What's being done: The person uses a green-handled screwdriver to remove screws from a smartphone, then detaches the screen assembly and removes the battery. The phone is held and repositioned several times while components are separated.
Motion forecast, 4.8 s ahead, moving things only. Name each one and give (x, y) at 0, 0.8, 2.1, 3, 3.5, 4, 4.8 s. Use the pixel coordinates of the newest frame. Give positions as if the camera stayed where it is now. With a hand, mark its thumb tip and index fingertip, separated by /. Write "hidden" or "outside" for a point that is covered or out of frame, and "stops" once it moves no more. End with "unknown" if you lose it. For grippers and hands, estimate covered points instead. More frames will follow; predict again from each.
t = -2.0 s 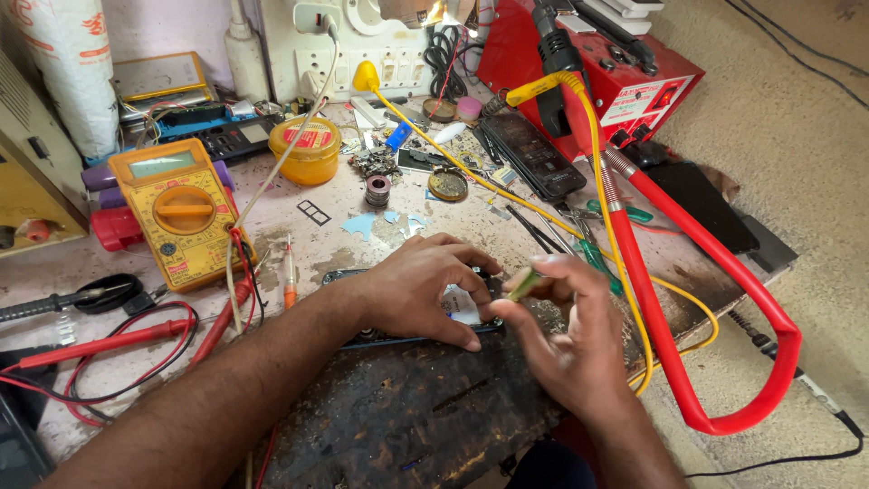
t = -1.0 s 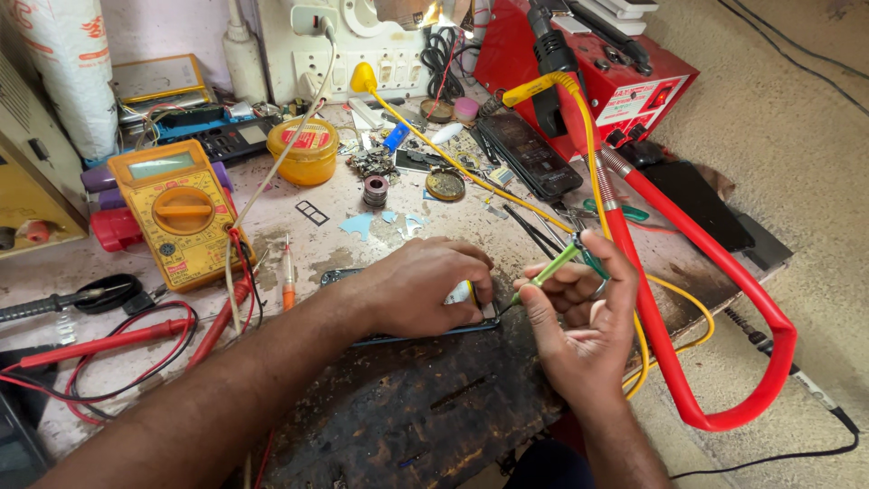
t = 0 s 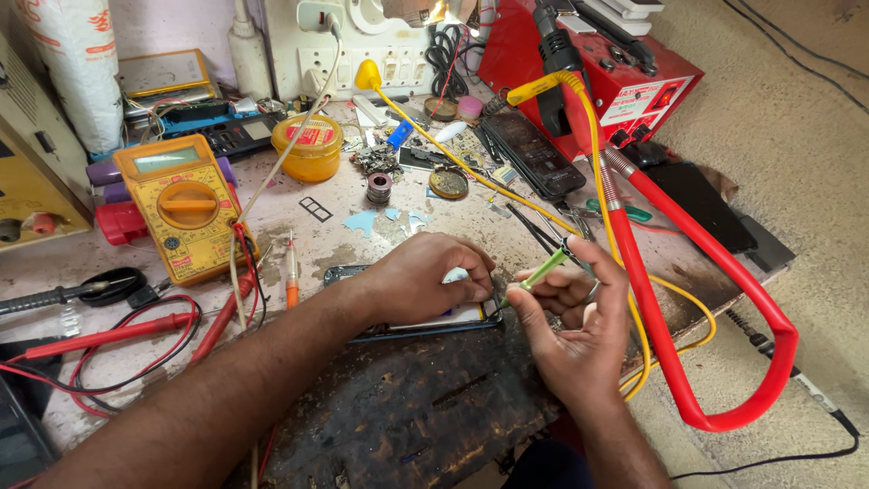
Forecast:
green-handled screwdriver: (542, 270) (554, 268) (580, 263) (579, 279) (544, 272) (497, 263) (497, 263)
blue smartphone with exposed battery: (415, 304) (414, 304) (416, 300) (413, 301) (412, 296) (438, 251) (432, 241)
left hand: (482, 300)/(483, 293) (484, 312)/(482, 302) (449, 245)/(451, 232) (434, 350)/(417, 270) (431, 336)/(418, 248) (322, 141)/(359, 153) (430, 245)/(423, 183)
right hand: (516, 296)/(578, 242) (524, 286)/(600, 240) (537, 278)/(613, 234) (558, 271)/(594, 276) (494, 274)/(493, 257) (487, 286)/(484, 258) (470, 269)/(452, 250)

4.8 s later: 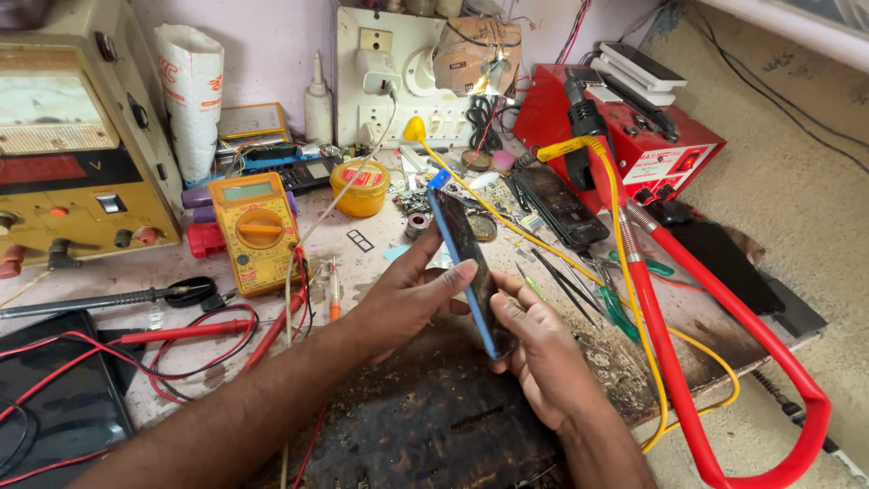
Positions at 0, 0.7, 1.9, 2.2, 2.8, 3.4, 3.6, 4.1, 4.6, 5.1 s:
blue smartphone with exposed battery: (466, 269) (454, 305) (440, 250) (446, 252) (452, 255) (452, 252) (452, 255) (454, 255) (456, 259) (451, 253)
left hand: (465, 269)/(462, 218) (469, 263)/(490, 283) (464, 250)/(440, 226) (470, 258)/(446, 217) (479, 268)/(452, 223) (479, 265)/(451, 225) (480, 263)/(450, 227) (482, 271)/(453, 225) (486, 278)/(457, 228) (469, 254)/(446, 229)
right hand: (498, 294)/(483, 278) (504, 270)/(535, 196) (492, 312)/(505, 300) (493, 322)/(512, 311) (492, 328)/(511, 310) (489, 324)/(512, 314) (491, 324)/(504, 316) (496, 334)/(509, 323) (493, 334)/(503, 328) (517, 234)/(510, 223)

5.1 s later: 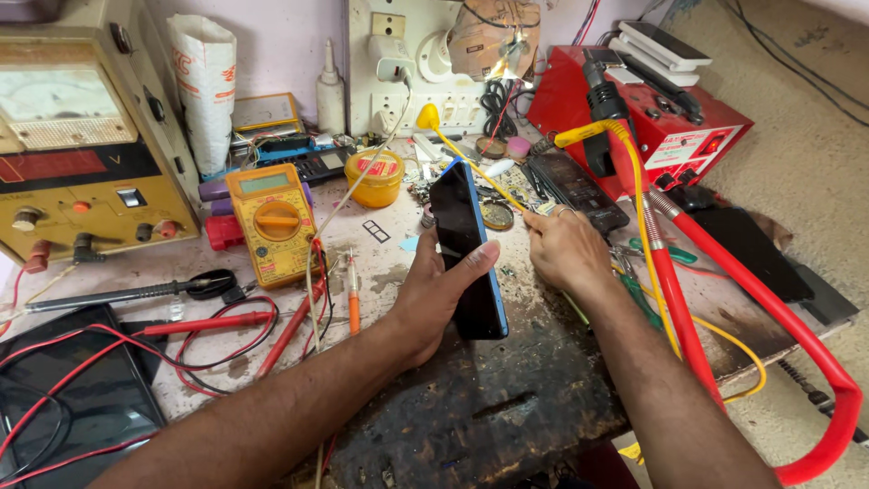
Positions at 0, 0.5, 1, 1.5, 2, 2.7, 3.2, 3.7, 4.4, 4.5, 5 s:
blue smartphone with exposed battery: (468, 249) (467, 250) (464, 250) (463, 247) (465, 248) (469, 249) (466, 249) (467, 250) (451, 236) (449, 235) (444, 233)
left hand: (489, 250)/(464, 224) (485, 249)/(462, 229) (482, 246)/(463, 229) (479, 246)/(461, 224) (485, 248)/(461, 229) (490, 250)/(466, 229) (487, 249)/(461, 226) (490, 249)/(463, 227) (501, 258)/(430, 218) (499, 255)/(428, 216) (489, 248)/(423, 210)
right hand: (535, 229)/(527, 218) (530, 227)/(532, 218) (525, 216)/(512, 207) (533, 274)/(553, 243) (519, 299)/(541, 271) (512, 295)/(515, 294) (535, 290)/(535, 271) (528, 299)/(523, 279) (513, 304)/(525, 276) (513, 304)/(533, 269) (535, 292)/(533, 298)

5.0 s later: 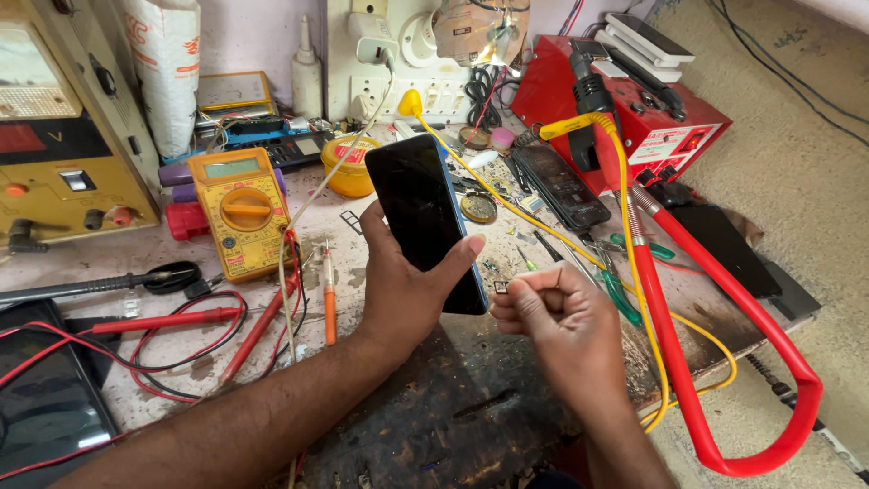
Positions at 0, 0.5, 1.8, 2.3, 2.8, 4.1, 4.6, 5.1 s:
blue smartphone with exposed battery: (426, 224) (439, 243) (454, 251) (464, 258) (473, 270) (520, 264) (519, 233) (456, 257)
left hand: (474, 240)/(404, 199) (452, 229)/(431, 213) (479, 251)/(452, 222) (468, 242)/(462, 225) (499, 272)/(477, 235) (508, 329)/(502, 203) (507, 280)/(395, 186) (470, 233)/(439, 209)
right hand: (519, 286)/(517, 292) (539, 260)/(539, 249) (497, 328)/(501, 322) (498, 268)/(504, 253) (512, 197)/(501, 168) (576, 241)/(537, 191) (616, 236)/(619, 190) (496, 332)/(487, 316)

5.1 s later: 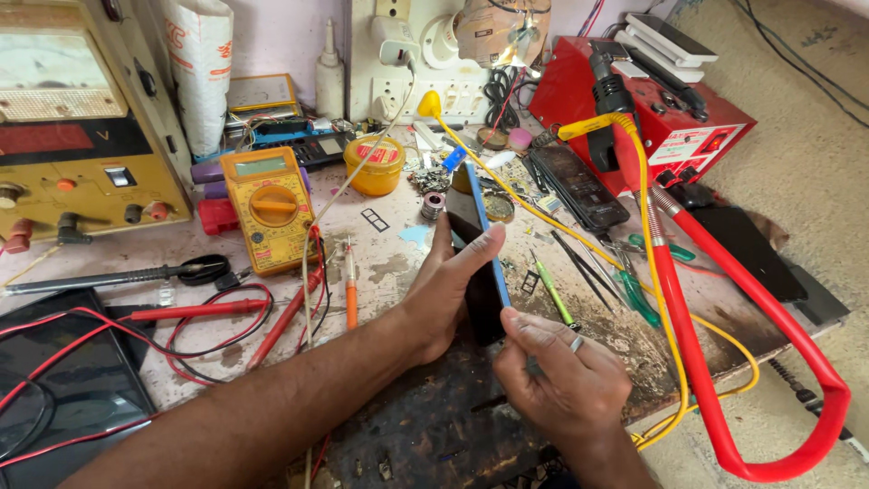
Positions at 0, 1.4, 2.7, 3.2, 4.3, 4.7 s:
blue smartphone with exposed battery: (479, 254) (491, 260) (473, 255) (479, 262) (508, 256) (530, 237)
left hand: (494, 230)/(461, 208) (487, 237)/(470, 207) (452, 225)/(504, 234) (452, 217)/(510, 233) (519, 251)/(511, 177) (545, 304)/(514, 174)
right hand: (518, 329)/(510, 313) (504, 264)/(528, 145) (455, 360)/(481, 315) (486, 356)/(497, 333) (593, 215)/(585, 185) (591, 248)/(593, 216)

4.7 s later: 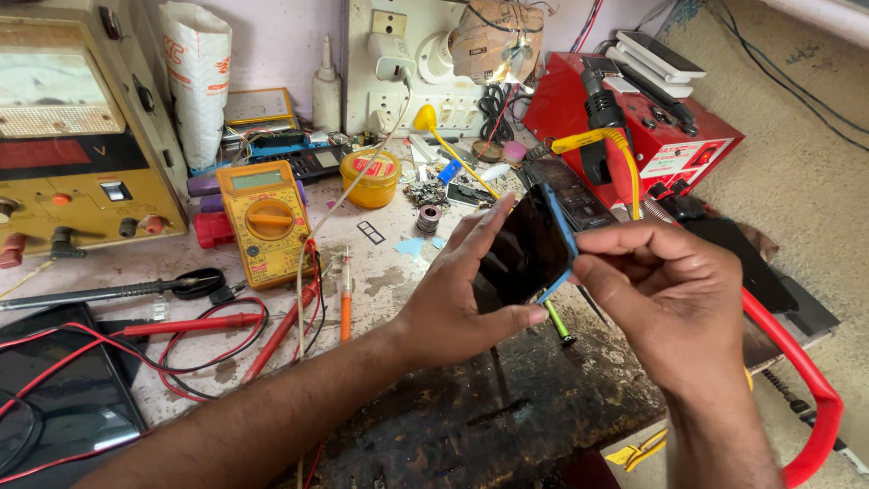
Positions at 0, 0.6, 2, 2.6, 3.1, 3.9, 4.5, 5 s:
blue smartphone with exposed battery: (523, 253) (537, 268) (510, 259) (481, 287) (481, 297) (480, 301) (478, 300) (485, 274)
left hand: (538, 319)/(506, 191) (550, 347)/(525, 206) (513, 294)/(501, 205) (442, 225)/(516, 246) (451, 227)/(524, 266) (451, 228)/(524, 287) (449, 226)/(521, 287) (471, 224)/(530, 249)
right hand: (582, 263)/(584, 232) (605, 288)/(590, 249) (519, 253)/(526, 168) (516, 240)/(524, 205) (513, 249)/(535, 221) (508, 254)/(529, 230) (510, 255)/(529, 228) (560, 211)/(553, 194)

